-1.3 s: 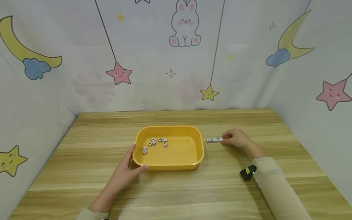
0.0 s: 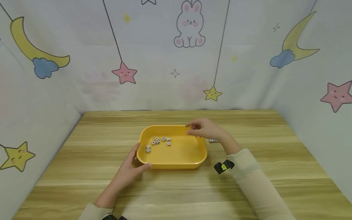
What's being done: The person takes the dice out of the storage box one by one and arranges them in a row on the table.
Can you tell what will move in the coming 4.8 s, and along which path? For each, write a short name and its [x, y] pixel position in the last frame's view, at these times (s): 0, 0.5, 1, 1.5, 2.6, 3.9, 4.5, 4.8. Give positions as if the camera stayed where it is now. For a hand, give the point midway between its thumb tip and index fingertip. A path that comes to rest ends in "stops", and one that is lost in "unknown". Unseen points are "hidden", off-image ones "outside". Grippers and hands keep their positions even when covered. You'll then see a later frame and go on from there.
small white die: [169, 144] [169, 144] [168, 144] [168, 144] [174, 135] [229, 136] [228, 140] [227, 140]
right hand: [184, 129] [169, 137] [164, 142] [166, 144] [171, 136] [225, 137] [223, 139] [223, 140]

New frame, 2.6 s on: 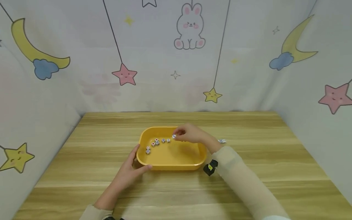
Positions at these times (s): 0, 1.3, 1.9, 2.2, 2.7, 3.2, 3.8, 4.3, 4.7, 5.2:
small white die: [174, 136] [228, 138] [227, 141] stops
right hand: [171, 137] [224, 138] [223, 141] [223, 141] [225, 131] [215, 120] [189, 117] [172, 126] [167, 132] [166, 138]

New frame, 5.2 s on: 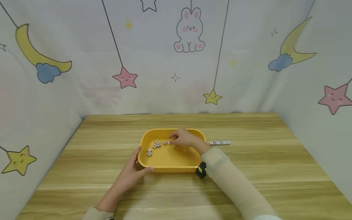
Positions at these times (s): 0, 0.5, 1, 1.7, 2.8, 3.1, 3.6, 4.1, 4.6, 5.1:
small white die: [169, 142] [170, 143] [170, 144] [173, 142] [229, 131] [233, 137] [232, 142] stops
right hand: [166, 140] [167, 142] [167, 144] [170, 143] [225, 132] [229, 137] [228, 142] [227, 142] [226, 133] [206, 124]

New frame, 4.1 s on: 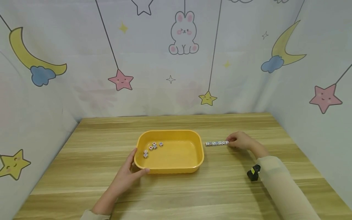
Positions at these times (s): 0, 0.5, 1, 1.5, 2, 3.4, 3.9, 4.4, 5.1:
small white die: [161, 144] [161, 144] [161, 144] [161, 144] [161, 144] [161, 143] [162, 145] [162, 145] [203, 125]
right hand: [223, 142] [222, 133] [201, 125] [174, 130] [159, 133] [157, 143] [159, 146] [160, 147] [199, 126]

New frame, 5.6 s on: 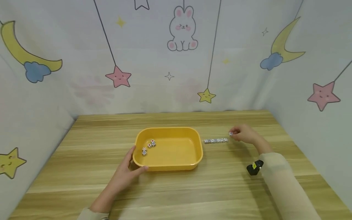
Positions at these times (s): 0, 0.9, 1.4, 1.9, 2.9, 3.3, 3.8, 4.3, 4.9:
right hand: [226, 134] [224, 140] [224, 131] [209, 119] [154, 138] [148, 142] [151, 143] [152, 145] [153, 148]

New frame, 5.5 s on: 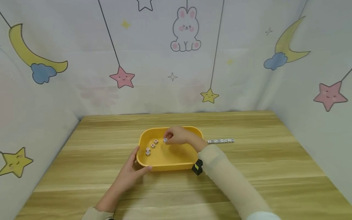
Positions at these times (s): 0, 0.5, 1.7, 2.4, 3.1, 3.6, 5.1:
small white die: [165, 140] [192, 125] [239, 135] [236, 140] stops
right hand: [163, 141] [189, 126] [234, 135] [232, 141] [231, 134] [220, 123] [154, 136]

